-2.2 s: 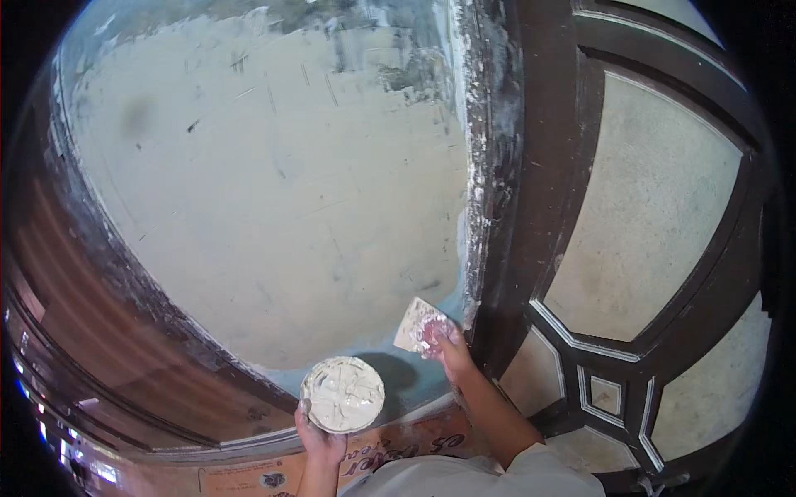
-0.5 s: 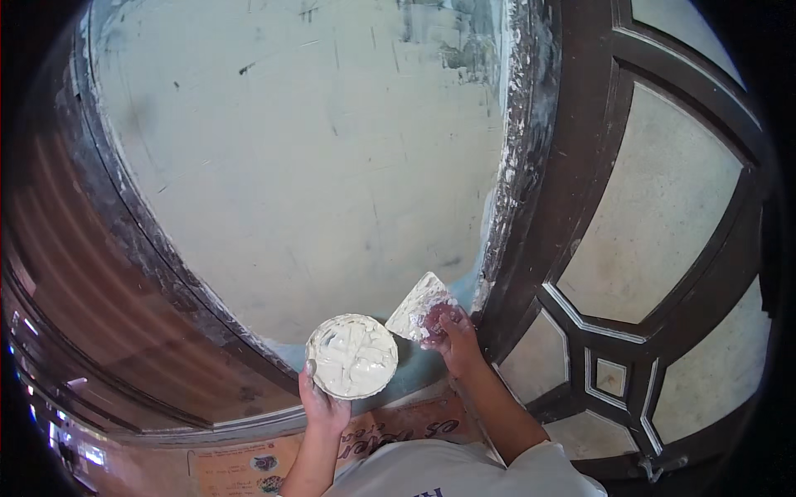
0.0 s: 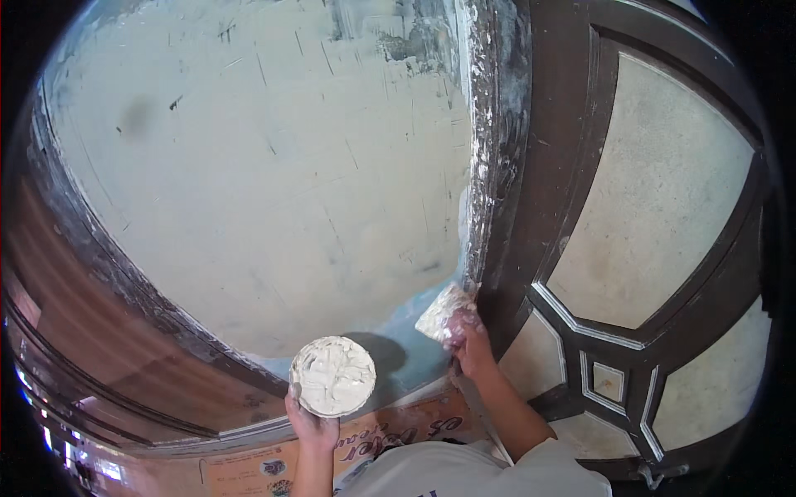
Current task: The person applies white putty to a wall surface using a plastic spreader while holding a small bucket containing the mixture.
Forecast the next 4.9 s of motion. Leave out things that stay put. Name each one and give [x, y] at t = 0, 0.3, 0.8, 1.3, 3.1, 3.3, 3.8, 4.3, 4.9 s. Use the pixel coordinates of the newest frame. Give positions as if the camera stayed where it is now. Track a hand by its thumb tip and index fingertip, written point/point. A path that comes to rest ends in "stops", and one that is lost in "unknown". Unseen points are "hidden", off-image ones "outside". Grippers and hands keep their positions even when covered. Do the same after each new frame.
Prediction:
small round bucket of white putty: [332, 376] [333, 392] [301, 407] [283, 411] [309, 410] [308, 411] [302, 415] [300, 414] [338, 395]
pink plastic putty spreader: [448, 316] [467, 275] [434, 265] [383, 303] [366, 317] [408, 308] [381, 302] [357, 333] [421, 122]
left hand: [291, 383]/[311, 358] [294, 399]/[312, 377] [265, 413]/[282, 393] [250, 416]/[264, 396] [274, 414]/[289, 395] [273, 415]/[289, 395] [267, 422]/[281, 400] [267, 419]/[282, 399] [299, 398]/[318, 376]
right hand: [458, 321]/[455, 314] [468, 288]/[469, 276] [416, 288]/[434, 262] [371, 325]/[382, 297] [373, 335]/[369, 310] [414, 320]/[416, 304] [368, 319]/[376, 296] [364, 340]/[363, 326] [438, 169]/[415, 137]

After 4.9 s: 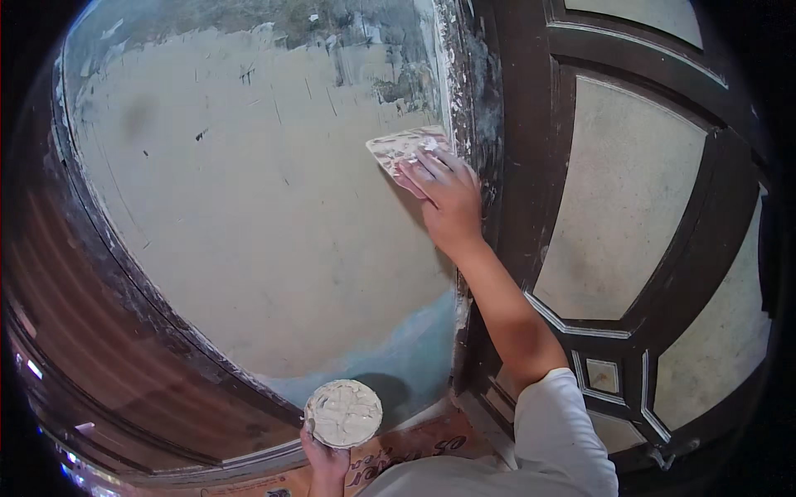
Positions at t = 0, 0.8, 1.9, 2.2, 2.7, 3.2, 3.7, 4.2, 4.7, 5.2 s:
small round bucket of white putty: [343, 414] [387, 398] [377, 388] [373, 379] [353, 383] [297, 405] [282, 407] [269, 404] [247, 414] [254, 414]
pink plastic putty spreader: [409, 155] [434, 300] [417, 319] [411, 323] [394, 337] [355, 332] [326, 354] [285, 406] [265, 409] [305, 334]
left hand: [306, 418]/[323, 397] [354, 406]/[368, 387] [337, 402]/[352, 379] [333, 395]/[348, 370] [311, 400]/[327, 373] [257, 424]/[268, 397] [244, 424]/[255, 397] [236, 415]/[252, 392] [218, 424]/[231, 401] [221, 425]/[234, 402]
right hand: [426, 196]/[405, 169] [439, 321]/[431, 309] [430, 323]/[424, 310] [426, 328]/[419, 319] [410, 346]/[400, 335] [367, 343]/[364, 334] [338, 362]/[334, 353] [310, 421]/[280, 412] [285, 418]/[265, 411] [317, 338]/[314, 319]

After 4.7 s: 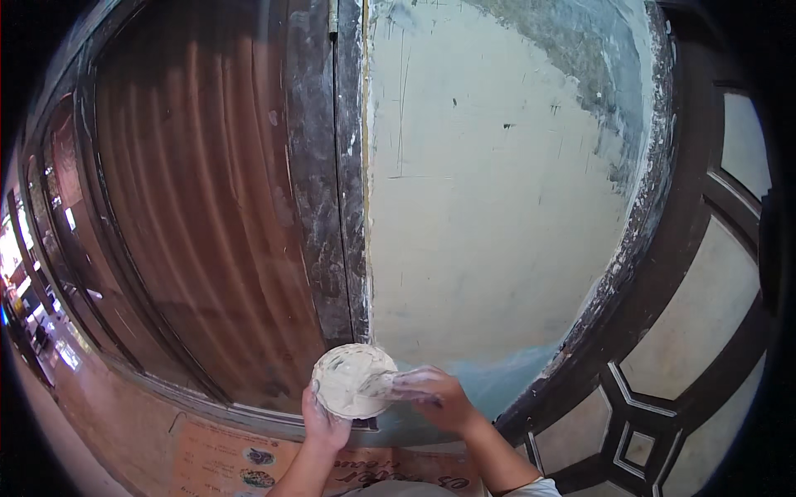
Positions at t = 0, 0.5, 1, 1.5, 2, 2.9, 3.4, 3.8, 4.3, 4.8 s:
small round bucket of white putty: [353, 381] [359, 383] [370, 382] [359, 385] [349, 382] [353, 384] [392, 379] [422, 382] [467, 375] [481, 375]
pink plastic putty spreader: [396, 385] [458, 328] [514, 172] [538, 164] [520, 176] [457, 356] [425, 380] [449, 384] [507, 356] [554, 318]
left hand: [314, 381]/[337, 362] [315, 382]/[339, 364] [326, 382]/[351, 362] [319, 385]/[342, 366] [307, 382]/[330, 363] [311, 384]/[333, 366] [351, 381]/[378, 361] [384, 383]/[410, 365] [429, 379]/[449, 360] [444, 378]/[462, 360]
right hand: [410, 400]/[398, 388] [473, 336]/[471, 318] [525, 214]/[511, 181] [537, 202]/[529, 165] [517, 216]/[508, 175] [460, 378]/[457, 359] [431, 410]/[422, 395] [458, 408]/[448, 397] [515, 371]/[509, 360] [560, 324]/[558, 313]

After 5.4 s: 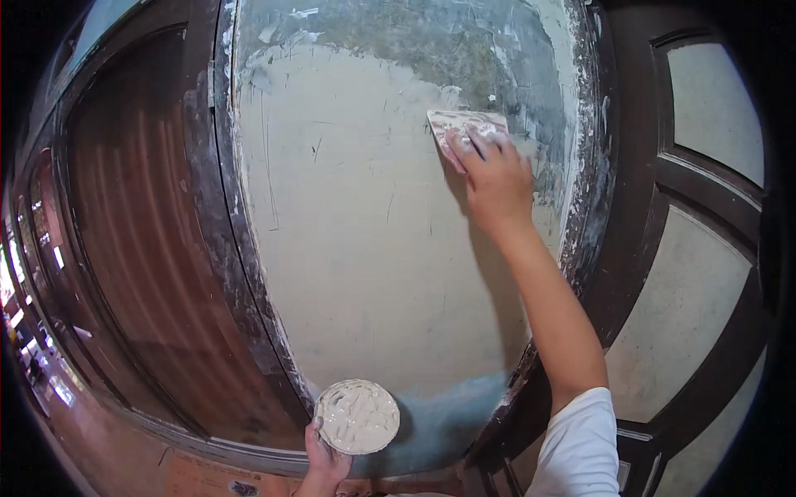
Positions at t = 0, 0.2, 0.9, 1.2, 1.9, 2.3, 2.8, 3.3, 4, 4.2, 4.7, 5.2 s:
small round bucket of white putty: [357, 416] [344, 418] [361, 417] [365, 422] [389, 420] [412, 396] [410, 390] [399, 391] [346, 400] [331, 403] [294, 407] [264, 409]
pink plastic putty spreader: [466, 133] [464, 169] [494, 158] [481, 275] [492, 384] [488, 372] [461, 392] [447, 394] [431, 373] [425, 365] [291, 123] [273, 117]
left hand: [316, 417]/[340, 399] [305, 418]/[329, 400] [320, 414]/[345, 398] [327, 418]/[352, 403] [350, 420]/[373, 402] [371, 401]/[394, 382] [373, 399]/[398, 381] [361, 399]/[388, 381] [304, 404]/[332, 385] [288, 407]/[317, 388] [255, 411]/[282, 390] [231, 413]/[256, 395]
right hand: [475, 174]/[453, 139] [473, 200]/[453, 169] [496, 202]/[481, 168] [482, 297]/[472, 276] [485, 396]/[485, 379] [504, 378]/[499, 367] [481, 406]/[470, 398] [461, 416]/[448, 405] [445, 380]/[440, 366] [439, 370]/[439, 355] [331, 144]/[303, 126] [295, 130]/[269, 121]

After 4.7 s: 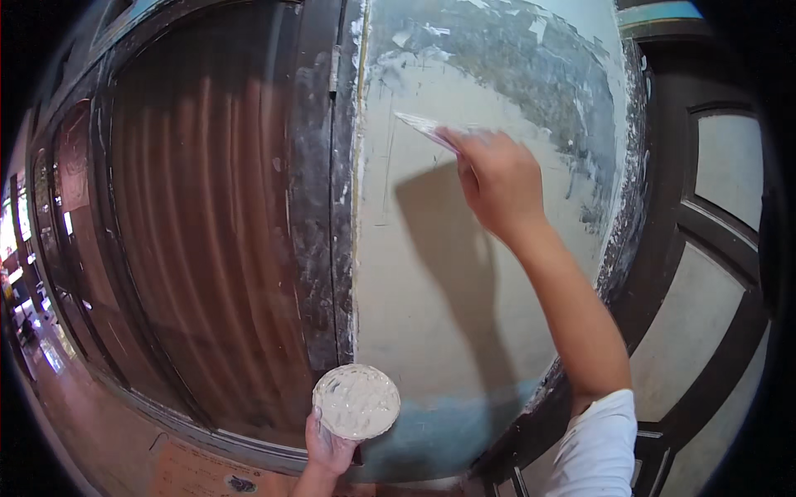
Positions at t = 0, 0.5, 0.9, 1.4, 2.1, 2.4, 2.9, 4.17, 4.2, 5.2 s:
small round bucket of white putty: [356, 403] [320, 404] [328, 404] [330, 405] [377, 387] [380, 378] [393, 374] [391, 379] [393, 379] [410, 394]
pink plastic putty spreader: [434, 132] [398, 119] [404, 186] [423, 387] [456, 383] [458, 390] [458, 378] [464, 322] [460, 318] [480, 344]
left hand: [315, 405]/[341, 386] [283, 408]/[309, 390] [288, 405]/[315, 391] [293, 407]/[318, 393] [340, 391]/[362, 374] [350, 397]/[358, 375] [375, 415]/[359, 386] [355, 398]/[358, 378] [358, 399]/[361, 380] [363, 401]/[379, 385]
right hand: [467, 159]/[449, 138] [417, 136]/[394, 121] [405, 230]/[390, 200] [423, 404]/[422, 396] [474, 402]/[466, 382] [479, 405]/[467, 391] [467, 394]/[465, 399] [446, 368]/[442, 369] [443, 366]/[441, 367] [482, 332]/[477, 317]

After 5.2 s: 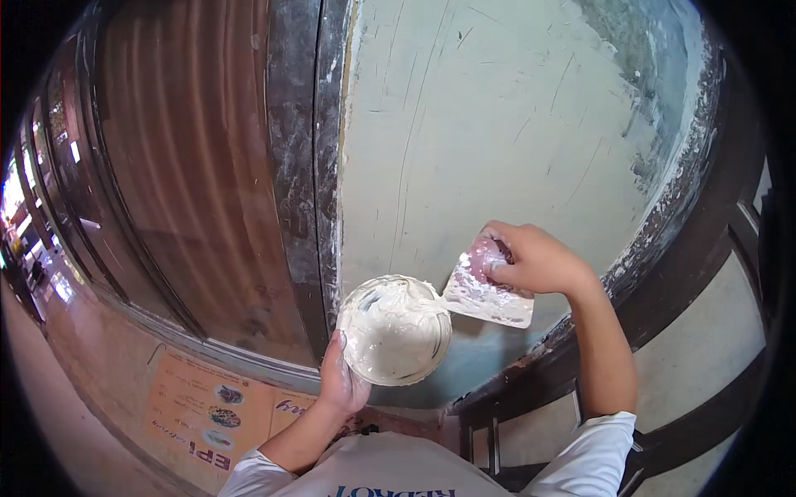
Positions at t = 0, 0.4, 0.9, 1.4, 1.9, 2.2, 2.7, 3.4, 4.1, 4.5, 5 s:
small round bucket of white putty: [394, 329] [384, 320] [359, 316] [359, 314] [357, 309] [372, 311] [398, 318] [439, 344] [451, 355] [442, 353] [427, 352]
pink plastic putty spreader: [488, 287] [458, 275] [379, 288] [379, 281] [412, 287] [460, 298] [484, 332] [535, 341] [557, 336] [651, 207] [642, 194]
left hand: [338, 330]/[361, 312] [334, 328]/[351, 307] [315, 326]/[333, 304] [311, 324]/[328, 302] [312, 321]/[330, 301] [325, 320]/[342, 300] [350, 325]/[370, 306] [403, 345]/[417, 330] [418, 354]/[432, 341] [404, 352]/[421, 338] [392, 351]/[408, 336]
right hand: [493, 273]/[490, 251] [480, 270]/[480, 241] [397, 283]/[401, 247] [393, 280]/[398, 247] [425, 285]/[440, 270] [473, 303]/[479, 297] [498, 339]/[501, 338] [553, 358]/[553, 335] [565, 341]/[568, 325] [650, 241]/[657, 211] [639, 219]/[646, 197]

